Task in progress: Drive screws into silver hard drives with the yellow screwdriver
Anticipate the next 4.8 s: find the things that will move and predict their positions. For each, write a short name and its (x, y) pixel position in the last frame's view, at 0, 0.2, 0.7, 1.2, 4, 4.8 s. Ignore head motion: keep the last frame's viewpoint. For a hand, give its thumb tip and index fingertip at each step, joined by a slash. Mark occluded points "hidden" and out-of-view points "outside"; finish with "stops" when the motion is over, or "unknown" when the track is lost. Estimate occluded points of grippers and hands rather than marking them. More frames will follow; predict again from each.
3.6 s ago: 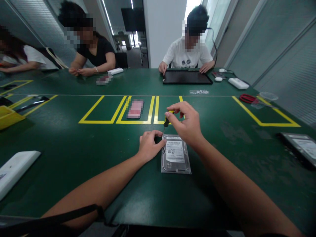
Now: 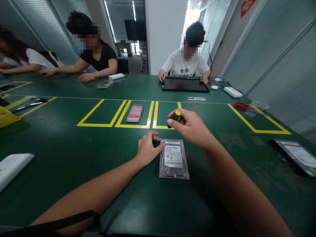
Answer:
yellow and black screwdriver: (172, 120) (187, 121) (197, 143) (194, 144) (191, 149) (191, 149)
left hand: (163, 144)/(157, 135) (164, 146)/(157, 134) (174, 178)/(183, 159) (178, 185)/(182, 155) stops
right hand: (168, 121)/(169, 120) (182, 125)/(182, 121) (204, 153)/(193, 148) (201, 154)/(190, 148) unknown

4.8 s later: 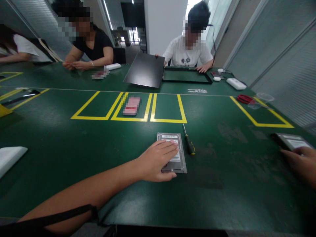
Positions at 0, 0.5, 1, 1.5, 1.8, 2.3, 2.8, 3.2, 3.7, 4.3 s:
small metal screw: hidden hidden hidden (181, 136) (173, 148) (174, 150) (173, 147) (167, 144) (168, 145) (169, 142)
left hand: (175, 176)/(180, 151) (175, 176)/(180, 151) (174, 176)/(180, 151) (174, 177)/(179, 153) (170, 154)/(171, 148) (172, 154)/(175, 152) (169, 152)/(174, 150) (165, 146)/(168, 146) (166, 146)/(166, 144) (168, 144)/(168, 144)

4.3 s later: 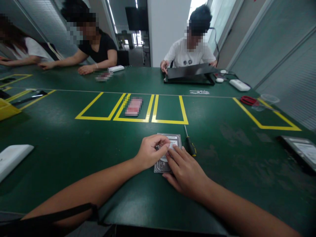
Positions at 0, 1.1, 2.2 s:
left hand: (168, 145)/(169, 145) (181, 135)/(179, 135) (181, 133)/(179, 135)

